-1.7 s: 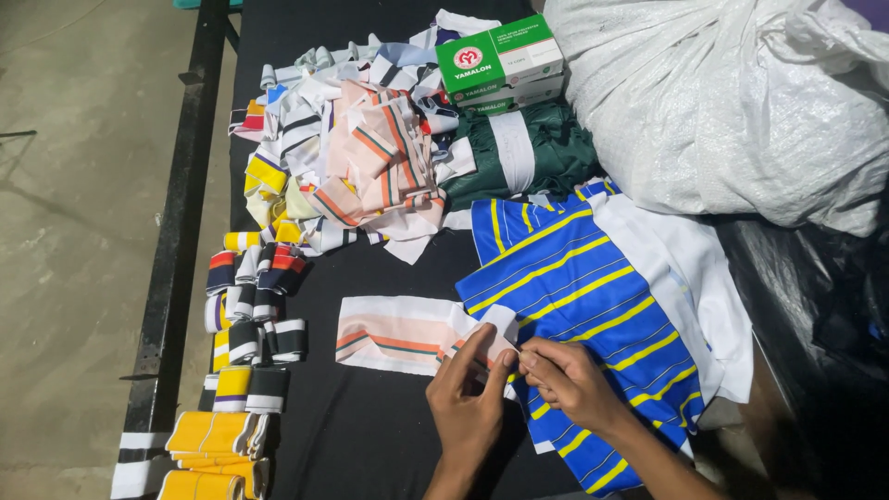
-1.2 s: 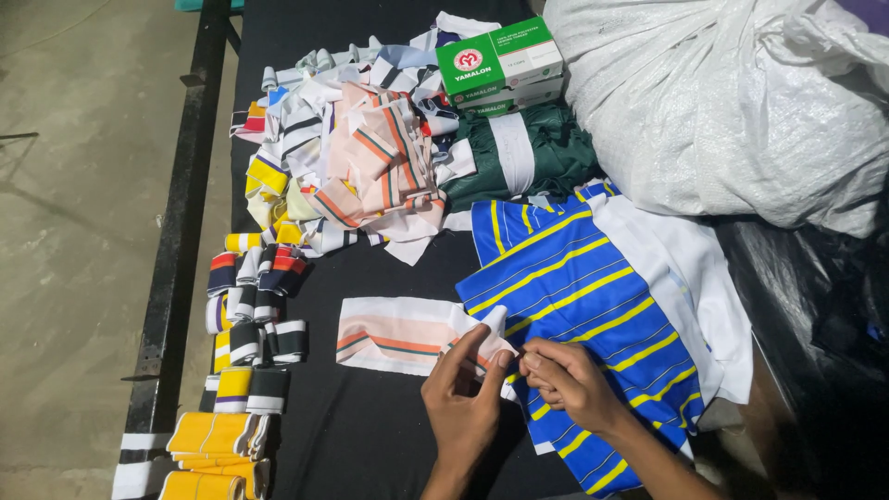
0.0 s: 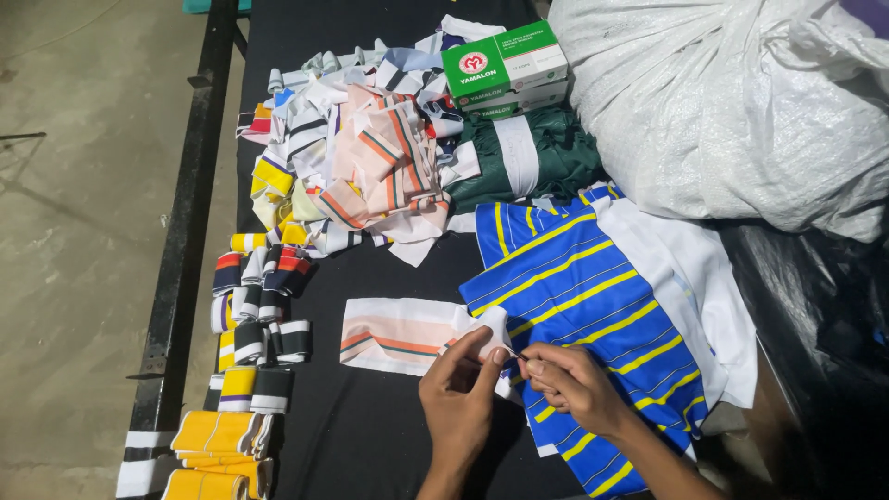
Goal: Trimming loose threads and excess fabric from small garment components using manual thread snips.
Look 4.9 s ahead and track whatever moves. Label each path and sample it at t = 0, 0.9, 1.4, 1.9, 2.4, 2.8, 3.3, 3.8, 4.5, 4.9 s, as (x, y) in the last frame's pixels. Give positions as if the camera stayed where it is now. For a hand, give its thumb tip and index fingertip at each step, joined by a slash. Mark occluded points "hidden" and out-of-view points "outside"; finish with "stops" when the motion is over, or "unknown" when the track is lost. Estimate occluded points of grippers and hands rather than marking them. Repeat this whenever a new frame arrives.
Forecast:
pink and white striped fabric strip: (433, 337) (434, 336) (435, 335) (451, 337) (451, 344) (437, 361) (437, 356) stops
red and green thread snips: hidden hidden hidden (591, 333) (569, 368) (568, 354) (567, 354) (561, 360) (564, 377) (563, 378)
left hand: (503, 350)/(490, 330) (495, 349)/(491, 332) (495, 347)/(487, 325) (514, 371)/(507, 325) (523, 403)/(500, 406) (498, 375)/(515, 362) (522, 396)/(525, 376) (515, 388)/(522, 370) (523, 392)/(528, 368) (529, 391)/(534, 366)
right hand: (527, 364)/(529, 386) (527, 365)/(529, 387) (531, 362)/(528, 380) (554, 351)/(544, 332) (541, 397)/(541, 385) (538, 377)/(538, 372) (540, 374)/(537, 373) (566, 368)/(540, 355) (557, 388)/(543, 377) (548, 388)/(539, 386)

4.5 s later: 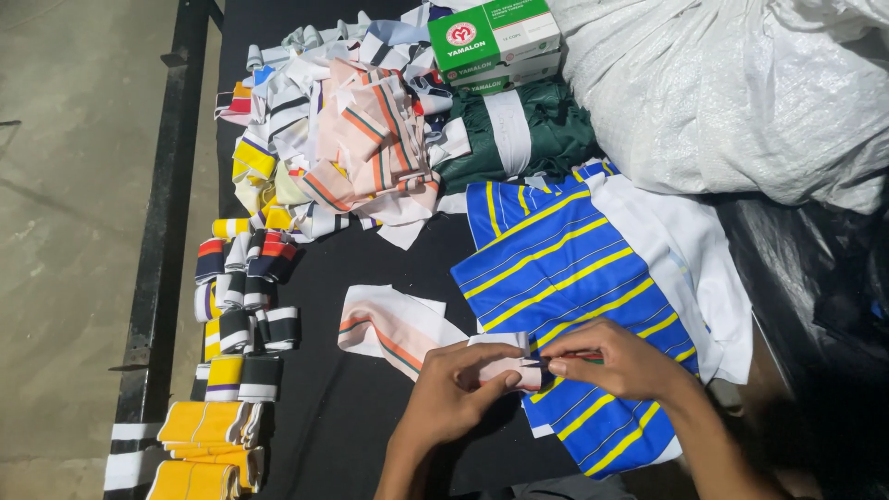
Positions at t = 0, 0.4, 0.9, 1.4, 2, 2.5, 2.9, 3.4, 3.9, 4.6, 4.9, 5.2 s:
right hand: (551, 371)/(537, 361) (542, 372)/(533, 370) (541, 369)/(540, 374) (541, 365)/(564, 386) (542, 364)/(568, 384) (542, 366)/(549, 385) (543, 364)/(548, 384) (544, 365)/(537, 377) (544, 364)/(534, 372) (546, 361)/(528, 365) (546, 365)/(530, 369) (540, 370)/(534, 382)

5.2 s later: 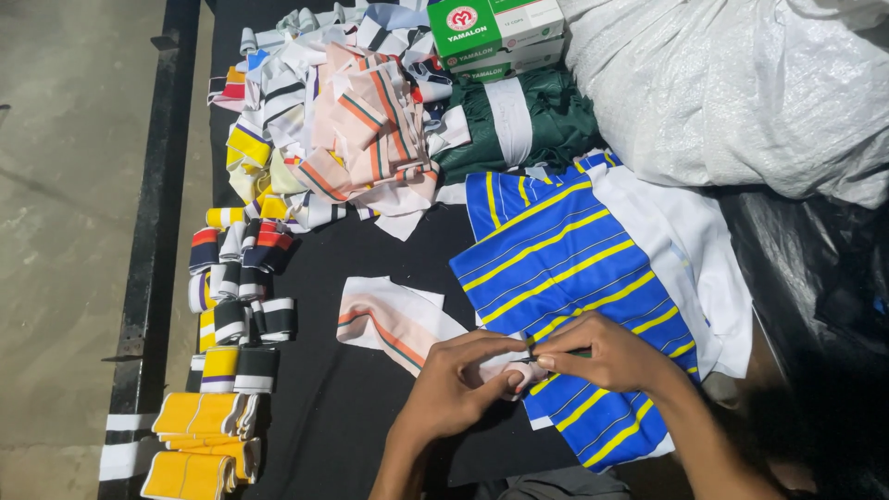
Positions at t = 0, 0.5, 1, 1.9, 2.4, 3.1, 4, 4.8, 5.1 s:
pink and white striped fabric strip: (429, 335) (431, 335) (430, 335) (431, 336) (431, 337) (426, 337) (425, 339) (427, 353) (428, 354)
red and green thread snips: (543, 357) (541, 359) (540, 359) (541, 359) (541, 359) (546, 357) (559, 335) (560, 328) (565, 321)
left hand: (519, 371)/(526, 345) (523, 376)/(528, 346) (520, 374)/(529, 346) (522, 375)/(532, 346) (517, 375)/(530, 345) (511, 372)/(512, 358) (507, 373)/(492, 371) (524, 385)/(530, 378) (522, 386)/(532, 379)
right hand: (538, 363)/(532, 375) (537, 367)/(539, 385) (536, 364)/(559, 383) (537, 365)/(556, 385) (539, 365)/(534, 378) (547, 362)/(529, 365) (541, 356)/(537, 351) (541, 342)/(534, 342) (545, 328)/(534, 323)

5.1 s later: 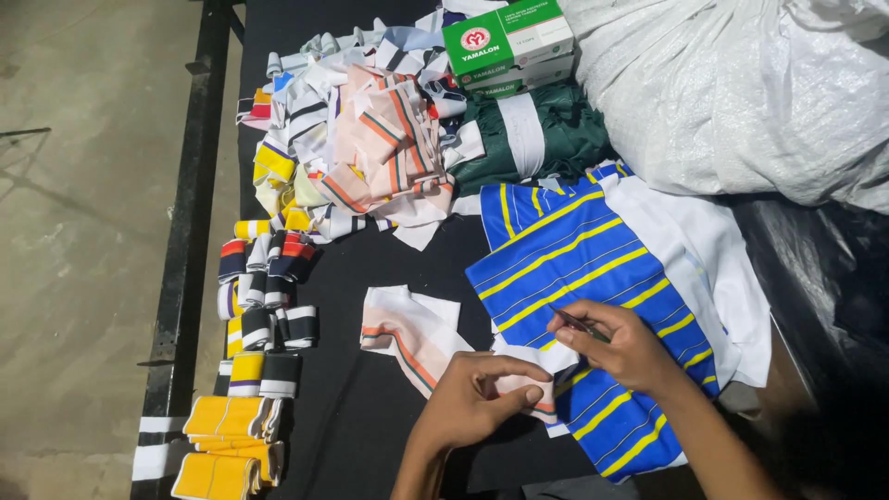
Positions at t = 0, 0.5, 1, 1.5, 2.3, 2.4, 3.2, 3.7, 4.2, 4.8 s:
pink and white striped fabric strip: (446, 358) (434, 343) stops
red and green thread snips: (581, 326) (564, 341) (558, 351) stops
left hand: (539, 389)/(549, 382) (521, 359)/(527, 346) (518, 360)/(524, 341) (525, 364)/(533, 346) (523, 365)/(529, 345) (525, 364)/(528, 345) (533, 368)/(539, 343) stops
right hand: (560, 333)/(550, 329) (565, 343)/(540, 347) (564, 358)/(544, 354) (559, 362)/(544, 354) (563, 361)/(543, 354) (562, 359)/(544, 355) stops

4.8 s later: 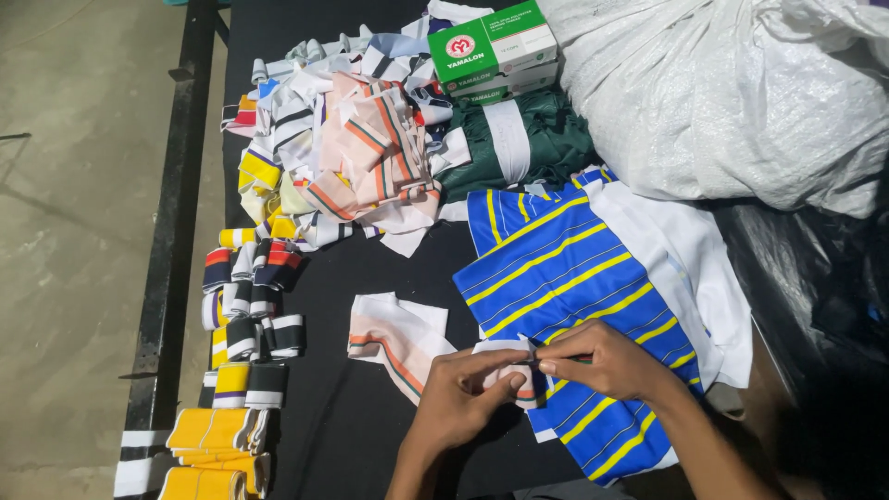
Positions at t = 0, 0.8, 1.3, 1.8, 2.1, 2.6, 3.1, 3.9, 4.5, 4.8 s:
red and green thread snips: (542, 360) (541, 361) (541, 360) (541, 361) (543, 363) (544, 364) (550, 347) (559, 344) (563, 329) (565, 333)
left hand: (523, 377)/(530, 354) (522, 378)/(529, 355) (523, 377)/(530, 354) (525, 380)/(531, 353) (526, 379)/(526, 347) (509, 370)/(499, 361) (506, 383)/(506, 342) (503, 375)/(483, 379) (476, 372)/(522, 369) (510, 374)/(515, 377)
right hand: (542, 367)/(526, 367) (540, 367)/(537, 379) (540, 366)/(532, 374) (540, 368)/(535, 379) (545, 369)/(531, 366) (547, 371)/(533, 361) (548, 358)/(529, 351) (545, 364)/(530, 350) (542, 342)/(542, 344) (541, 344)/(539, 345)

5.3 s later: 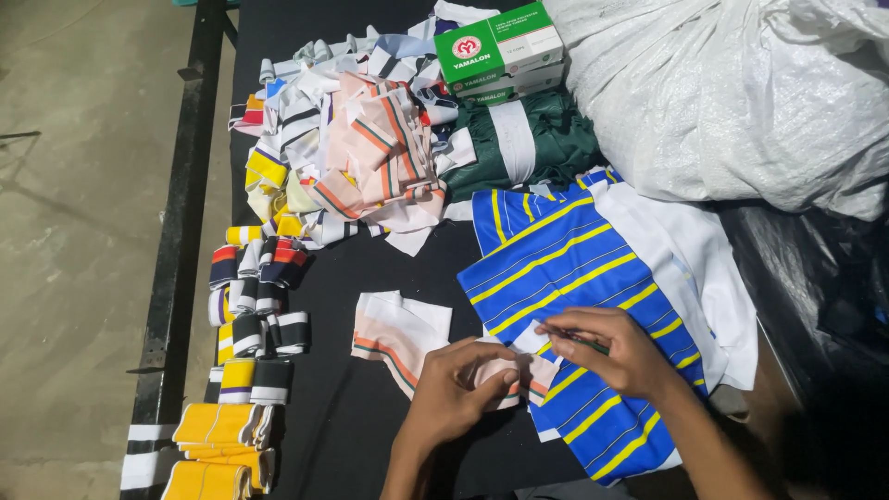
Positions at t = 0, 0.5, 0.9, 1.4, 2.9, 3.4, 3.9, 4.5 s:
red and green thread snips: (572, 336) (563, 361) stops
right hand: (557, 343)/(539, 327) (551, 374)/(539, 368) (550, 374)/(537, 368) (549, 376)/(536, 366) (548, 373)/(532, 368) (551, 373)/(537, 368) (547, 373)/(535, 372) (549, 371)/(532, 364)

